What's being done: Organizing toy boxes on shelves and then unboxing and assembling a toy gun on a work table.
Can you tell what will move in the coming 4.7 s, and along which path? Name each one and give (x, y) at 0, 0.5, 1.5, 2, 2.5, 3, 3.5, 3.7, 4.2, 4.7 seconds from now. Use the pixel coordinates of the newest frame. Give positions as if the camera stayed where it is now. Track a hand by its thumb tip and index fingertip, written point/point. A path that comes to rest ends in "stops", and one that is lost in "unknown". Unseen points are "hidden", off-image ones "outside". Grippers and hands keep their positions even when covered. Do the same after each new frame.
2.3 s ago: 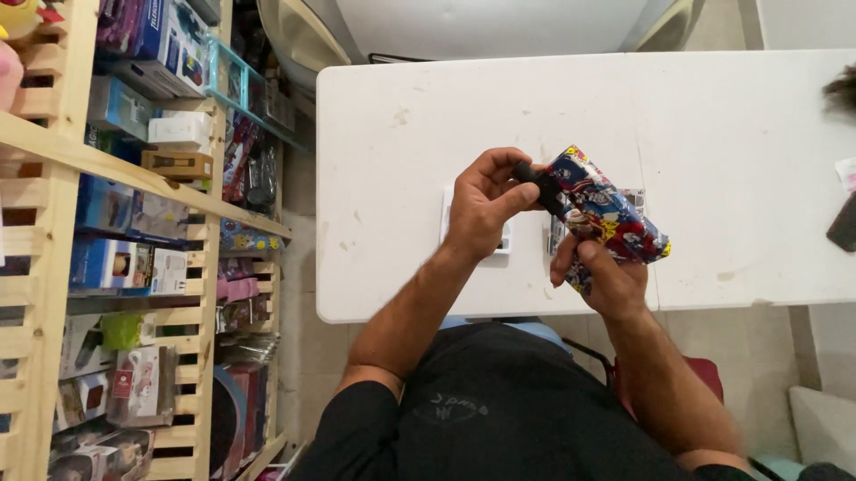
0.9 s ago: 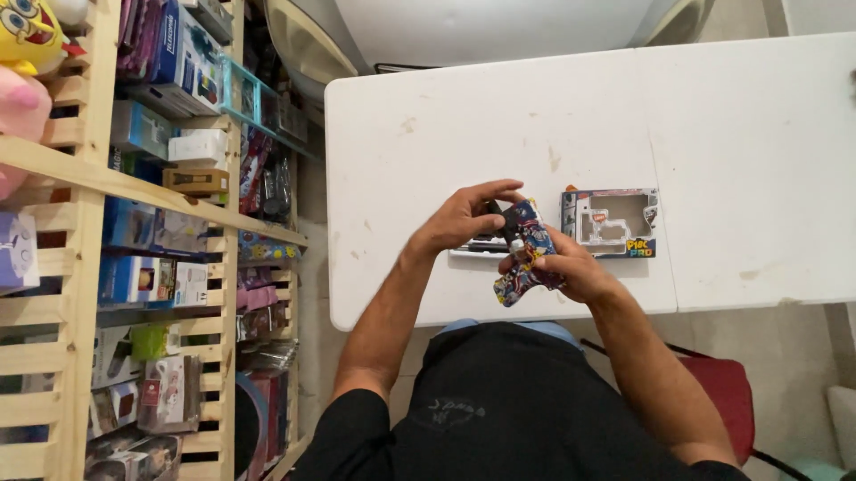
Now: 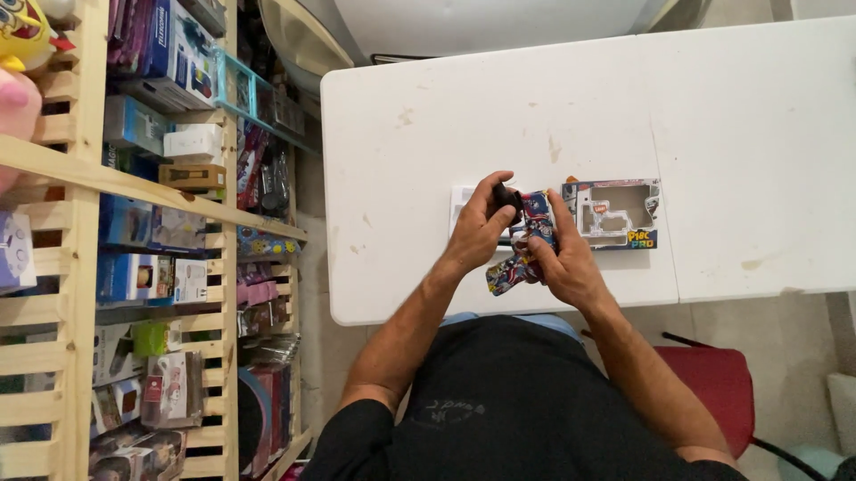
colorful graffiti-patterned toy gun: (535, 234) (536, 234) (544, 231) (540, 218) (522, 249) (578, 225) (645, 212) (649, 207) (642, 194) (630, 178)
small black toy laser attachment: (507, 199) (508, 195) (516, 201) (491, 189) (517, 197) (556, 161) (604, 183) (609, 178) (600, 168) (588, 156)
white plastic packaging tray: (471, 214) (471, 214) (471, 214) (471, 214) (471, 214) (471, 214) (471, 214) (475, 215) (487, 226) (476, 223)
left hand: (507, 206)/(506, 173) (514, 203)/(510, 167) (524, 214)/(520, 177) (500, 205)/(485, 169) (489, 229)/(510, 164) (512, 208)/(508, 141) (481, 229)/(484, 227) (477, 226)/(475, 224) (481, 234)/(482, 231) (481, 238)/(469, 223)
right hand: (531, 241)/(548, 191) (533, 236)/(546, 189) (539, 238)/(551, 186) (525, 264)/(543, 195) (533, 243)/(530, 227) (559, 234)/(580, 208) (609, 232)/(616, 237) (615, 228)/(621, 234) (612, 217)/(617, 222) (604, 201)/(608, 206)

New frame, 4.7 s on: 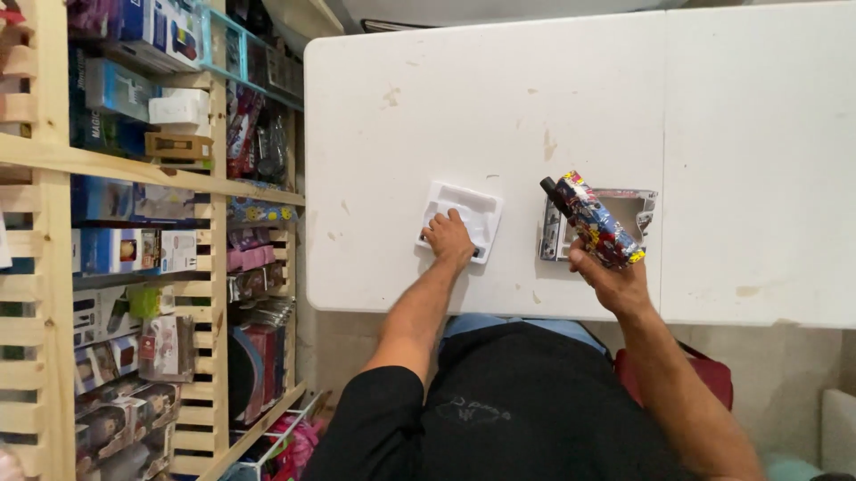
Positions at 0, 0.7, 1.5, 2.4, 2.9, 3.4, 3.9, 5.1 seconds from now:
colorful graffiti-patterned toy gun: (598, 224) (622, 201) (655, 194) (624, 238) (568, 262) (509, 292) (503, 315) (510, 313)
small black toy laser attachment: (556, 194) (580, 173) (615, 165) (584, 204) (519, 226) (457, 279) (450, 302) (447, 302)
black toy scope: hidden hidden (449, 231) (450, 221) (454, 237) (455, 252) (478, 291) (487, 280)
white plastic packaging tray: (461, 222) (469, 219) (468, 223) (461, 251) stops
left hand: (464, 238)/(454, 222) (461, 232)/(442, 217) (454, 241)/(435, 225) (458, 228)/(445, 218) (461, 251)/(448, 224) (456, 260)/(451, 236) (466, 292)/(486, 269) (472, 279)/(498, 257)
right hand: (567, 246)/(571, 250) (590, 225)/(595, 230) (627, 222)/(633, 211) (587, 262)/(593, 260) (545, 286)/(537, 278) (505, 314)/(499, 308) (492, 334)/(486, 334) (504, 329)/(492, 318)

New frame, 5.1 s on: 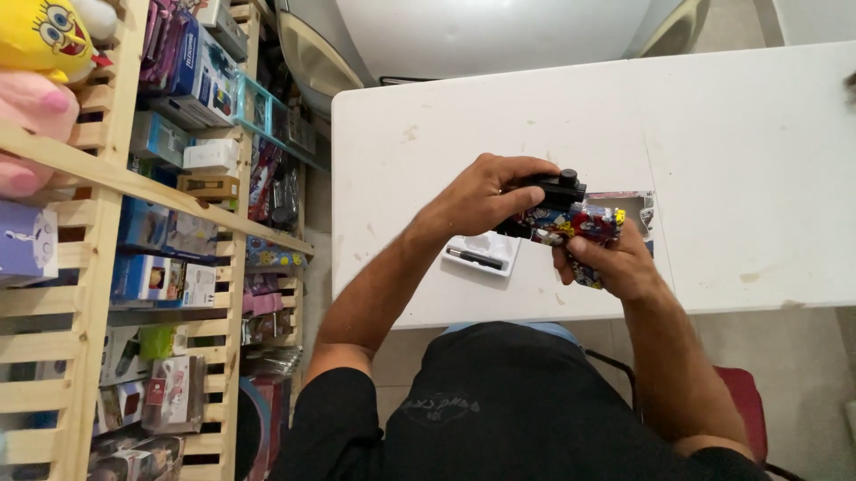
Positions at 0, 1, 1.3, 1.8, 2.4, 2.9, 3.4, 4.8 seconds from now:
colorful graffiti-patterned toy gun: (575, 226) (577, 224) (576, 224) (572, 229) (559, 203) (558, 221) (563, 228) (574, 231)
small black toy laser attachment: (514, 228) hidden hidden hidden (566, 141) hidden hidden (515, 239)
black toy scope: (555, 191) (562, 193) (560, 194) (543, 210) (520, 213) (541, 193) (551, 194) (552, 193)
left hand: (541, 191)/(563, 169) (540, 226)/(574, 173) (542, 227)/(570, 175) (541, 222)/(559, 167) (527, 242)/(522, 151) (517, 230)/(529, 158) (540, 208)/(544, 156) (552, 209)/(579, 174)
right hand: (572, 239)/(556, 239) (585, 241)/(545, 228) (583, 242)/(546, 228) (553, 261)/(548, 221) (573, 203)/(563, 186) (535, 239)/(545, 207) (538, 252)/(541, 216) (574, 248)/(550, 256)

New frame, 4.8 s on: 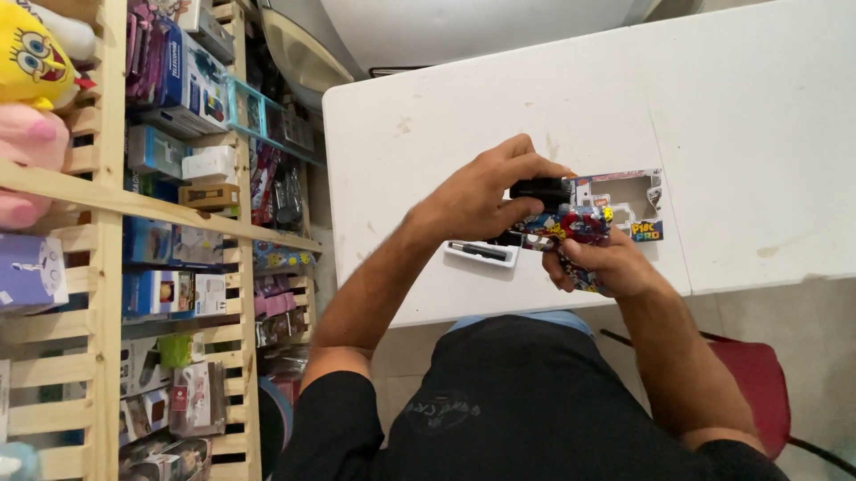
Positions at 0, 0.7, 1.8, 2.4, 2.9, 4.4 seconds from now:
colorful graffiti-patterned toy gun: (568, 226) (577, 222) (593, 210) (594, 193) (579, 214) (551, 231)
small black toy laser attachment: (507, 238) (543, 211) (551, 195) (551, 176) (535, 198) (501, 232)
black toy scope: (540, 191) (577, 191) (604, 177) (609, 160) (588, 180) (556, 202)
black toy silencer tube with silver end: (480, 251) (480, 251) (480, 211) (454, 283) (443, 189) (424, 197)
white plastic packaging tray: (484, 240) (484, 240) (478, 210) (475, 229) stops
left hand: (542, 207)/(567, 169) (477, 232)/(481, 225) (480, 227)/(486, 209) (451, 293)/(464, 292) (444, 195)/(454, 185) (465, 198)/(462, 190)
right hand: (569, 244)/(545, 253) (561, 235)/(565, 240) (586, 217)/(580, 225) (590, 199)/(581, 206) (565, 227)/(555, 237) (553, 255)/(539, 248)

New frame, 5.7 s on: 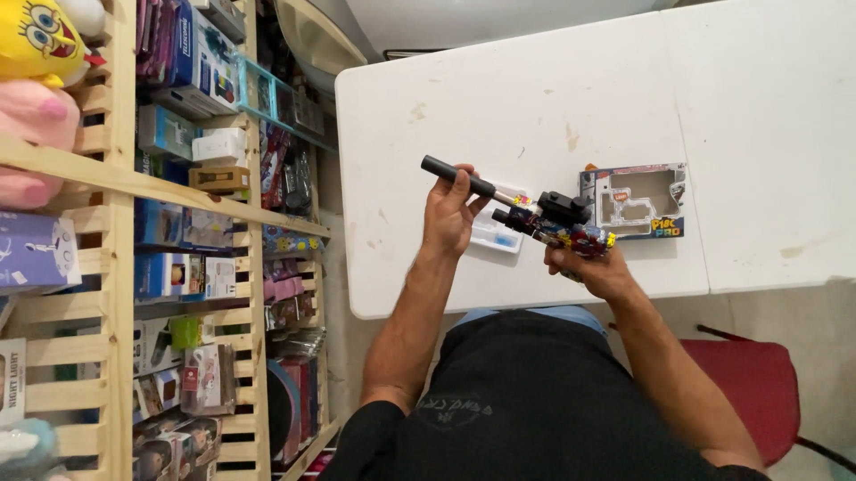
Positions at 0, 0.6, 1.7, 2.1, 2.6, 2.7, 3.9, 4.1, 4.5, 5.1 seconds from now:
colorful graffiti-patterned toy gun: (566, 232) (569, 232) (571, 233) (574, 239) (566, 245) (560, 247) (530, 267) (542, 257) (627, 237) (690, 236)
small black toy laser attachment: (515, 220) (517, 219) (519, 217) (521, 230) (517, 227) (513, 226) (499, 224) (536, 217) (595, 207) (658, 199)
black toy scope: (563, 208) (565, 208) (568, 206) (577, 213) (564, 225) (553, 231) (516, 274) (538, 255) (632, 225) (696, 220)
black toy silencer tube with silver end: (465, 180) (469, 180) (472, 177) (476, 186) (472, 187) (469, 188) (451, 196) (467, 183) (578, 158) (644, 142)
white plastic packaging tray: (494, 224) (494, 224) (494, 224) (494, 224) (494, 224) (494, 224) (494, 224) (494, 224) (494, 224) (515, 185)
left hand: (462, 174)/(468, 169) (461, 177)/(461, 163) (431, 172)/(452, 174) (458, 177)/(455, 158) (454, 172)/(458, 159) (458, 174)/(457, 162) (430, 151)/(439, 180) (435, 150)/(457, 153) (505, 239)/(496, 242) (495, 237)/(494, 238)
right hand: (551, 255)/(551, 250) (552, 251)/(552, 249) (552, 253)/(553, 251) (559, 262)/(555, 259) (545, 267)/(550, 261) (535, 270)/(543, 257) (533, 283)/(522, 245) (533, 275)/(536, 242) (607, 260)/(619, 250) (654, 254)/(670, 245)

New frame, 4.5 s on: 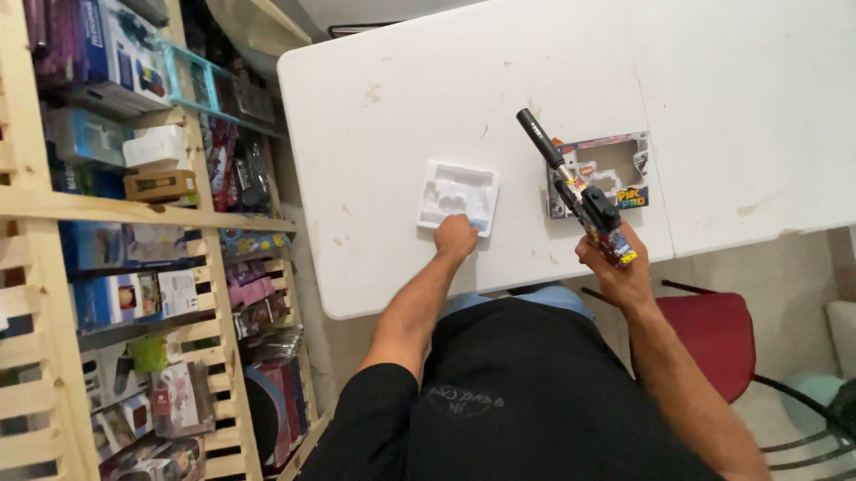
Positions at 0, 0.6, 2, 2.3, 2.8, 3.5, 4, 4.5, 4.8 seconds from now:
colorful graffiti-patterned toy gun: (597, 220) (657, 217) (650, 233) (622, 224) (551, 210) (617, 166) (608, 189) (620, 180) (610, 170)
small black toy laser attachment: (563, 192) (624, 181) (621, 200) (587, 193) (500, 180) (558, 114) (545, 132) (543, 138) (533, 135)
black toy scope: (601, 208) (662, 199) (658, 219) (633, 202) (564, 177) (673, 132) (658, 170) (667, 129) (648, 120)
black toy silencer tube with silver end: (543, 143) (607, 122) (604, 144) (568, 135) (468, 109) outside outside outside (495, 8)
white plastic packaging tray: (459, 198) (479, 181) (488, 173) (491, 185) stops
small bag of blue pellets: (476, 224) (479, 220) hidden (496, 216) (510, 278) (559, 305) (544, 313) (581, 350) (588, 344)
left hand: (476, 225)/(467, 228) (466, 224)/(465, 225) (482, 212)/(482, 215) (480, 207)/(486, 200) (508, 258)/(487, 211) (554, 257)/(543, 205) (541, 263)/(531, 215) (523, 239)/(540, 232) (535, 259)/(541, 235)
right hand: (578, 246)/(589, 235) (623, 236)/(638, 227) (625, 256)/(642, 241) (593, 238)/(603, 233) (506, 242)/(517, 242) (536, 229)/(553, 183) (531, 237)/(544, 218) (568, 237)/(576, 202) (577, 229)/(580, 183)

